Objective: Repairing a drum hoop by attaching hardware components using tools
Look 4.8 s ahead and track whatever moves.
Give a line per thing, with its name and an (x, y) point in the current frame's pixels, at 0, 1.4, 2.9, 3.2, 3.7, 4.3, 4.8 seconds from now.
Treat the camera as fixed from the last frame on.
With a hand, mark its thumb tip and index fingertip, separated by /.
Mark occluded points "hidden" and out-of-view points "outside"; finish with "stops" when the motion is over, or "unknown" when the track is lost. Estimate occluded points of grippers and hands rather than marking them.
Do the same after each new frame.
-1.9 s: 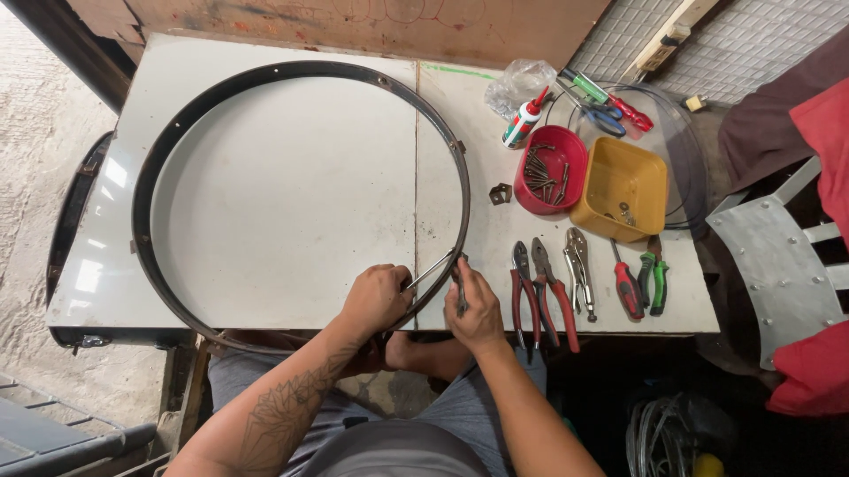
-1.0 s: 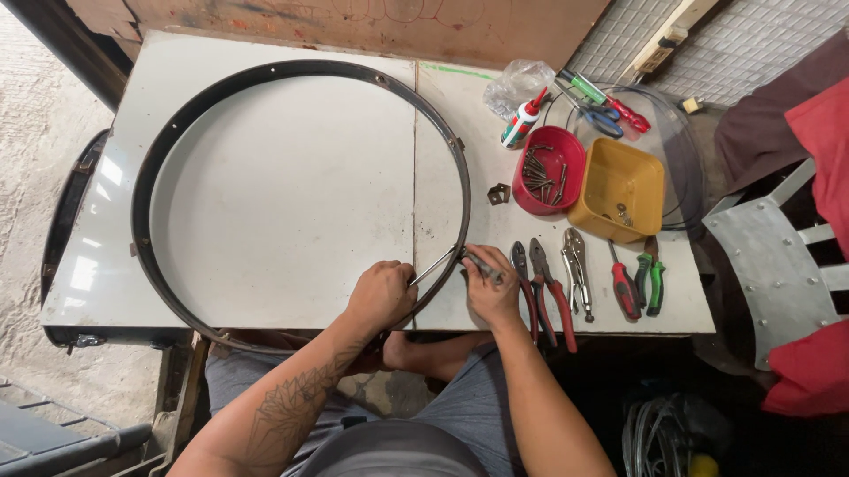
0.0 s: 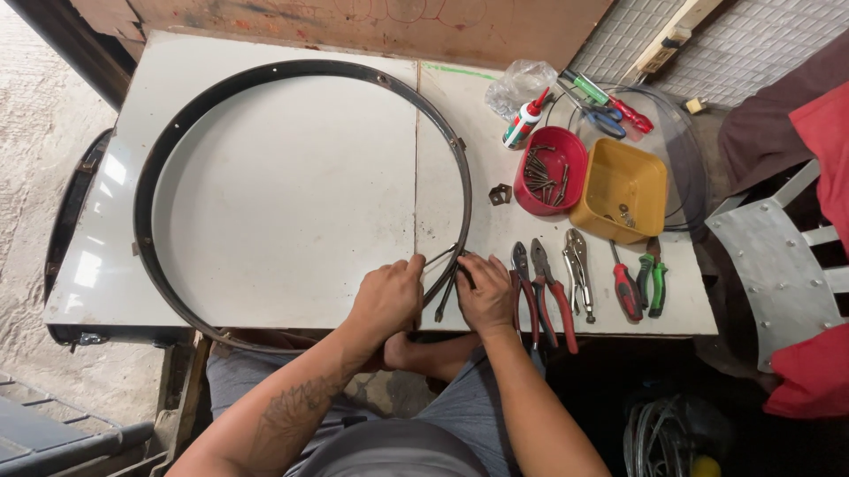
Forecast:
silver combination wrench: (435, 260) (422, 248) (424, 246) (422, 246) (448, 246) (439, 264) (428, 270)
dark open-end wrench: (446, 295) (491, 235) (478, 245) stops
left hand: (412, 283)/(417, 270) (403, 281)/(411, 273) (404, 279)/(411, 264) (402, 270)/(409, 256) (431, 256)/(434, 250) (419, 287)/(419, 282) (403, 288)/(395, 287)
right hand: (458, 272)/(457, 258) (470, 248)/(472, 242) (463, 253)/(466, 244) stops

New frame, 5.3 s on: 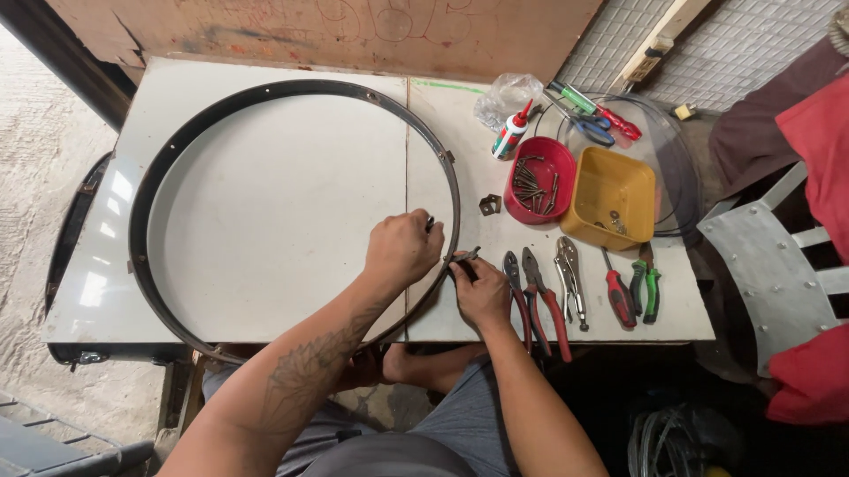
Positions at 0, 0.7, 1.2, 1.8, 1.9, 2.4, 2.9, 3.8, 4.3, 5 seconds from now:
silver combination wrench: (431, 225) (472, 202) (424, 272) (422, 248) (441, 246) (468, 197) (429, 270) (442, 253) (465, 201) (439, 234)
left hand: (438, 231)/(422, 239) (472, 216)/(461, 220) (401, 292)/(396, 295) (419, 244)/(404, 252) (430, 235)/(419, 240) (465, 209)/(457, 213) (414, 289)/(407, 293) (430, 243)/(416, 248) (468, 209)/(456, 217) (448, 258)/(435, 264)

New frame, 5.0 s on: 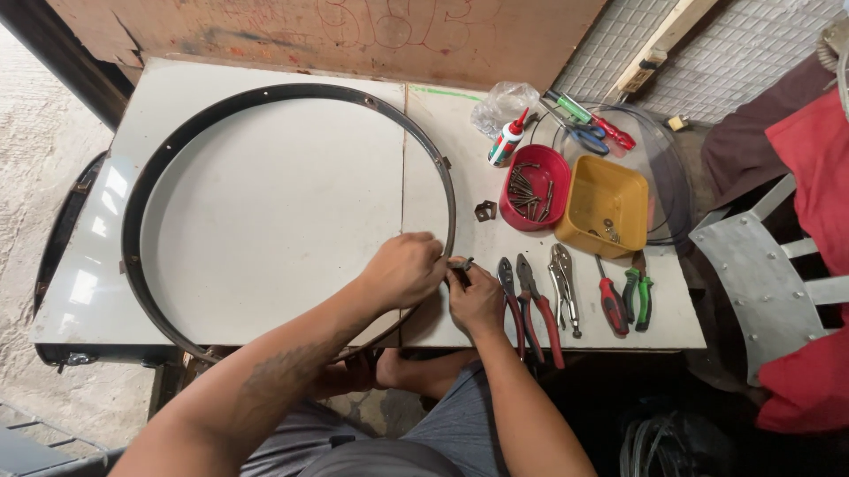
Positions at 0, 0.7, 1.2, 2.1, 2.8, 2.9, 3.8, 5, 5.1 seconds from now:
silver combination wrench: (434, 239) (408, 269) (438, 255) hidden (412, 285) (406, 279) hidden (423, 286) (421, 287)
left hand: (443, 262)/(430, 268) (384, 284)/(370, 289) (429, 240)/(414, 245) (454, 235)/(435, 244) (384, 314)/(380, 313) (382, 305)/(369, 309) (455, 222)/(441, 230) (401, 312)/(388, 322) (393, 312)/(380, 323)

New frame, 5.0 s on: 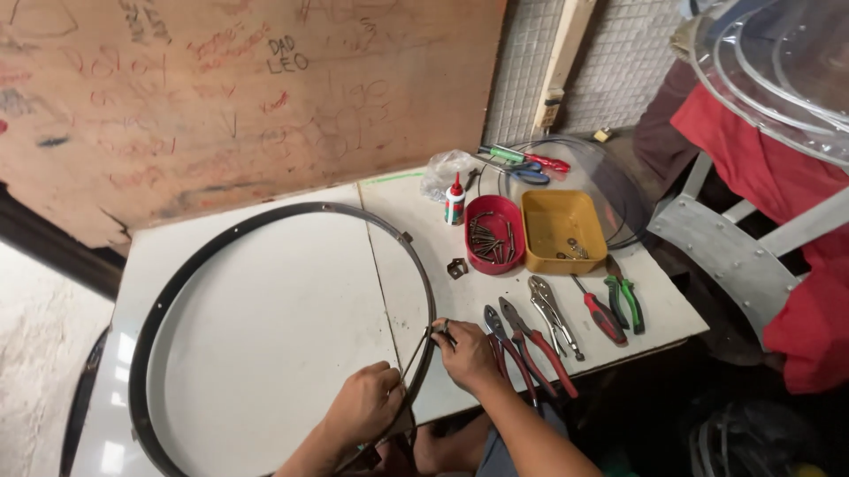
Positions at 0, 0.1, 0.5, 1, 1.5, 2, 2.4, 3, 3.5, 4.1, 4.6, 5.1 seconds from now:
silver combination wrench: (414, 354) (414, 355) (416, 355) (400, 329) (427, 319) (421, 332) (417, 341) (411, 354) (399, 328) hidden hidden (408, 352)
left hand: (399, 384)/(389, 398) (393, 386)/(383, 401) (393, 391)/(387, 396) (384, 337)/(378, 346) (418, 304)/(408, 312) (428, 265)/(417, 280) (432, 296)/(419, 311) (390, 393)/(388, 394) (384, 331)/(377, 340) (430, 272)/(421, 280) (428, 283)/(417, 296) (388, 383)/(383, 386)

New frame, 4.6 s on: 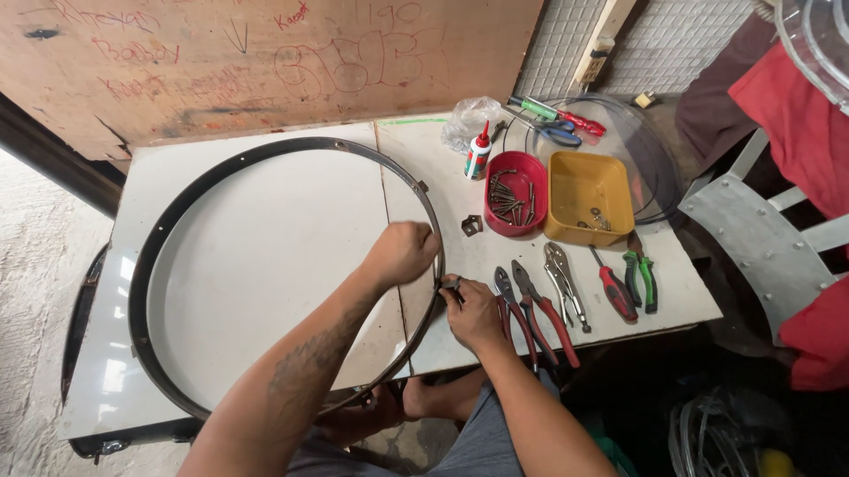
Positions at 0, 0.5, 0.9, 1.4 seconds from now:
silver combination wrench: hidden (412, 308) (411, 311) (413, 288)
left hand: (437, 238)/(424, 251) (390, 338)/(385, 341) (390, 347)/(383, 347) (401, 298)/(387, 304)

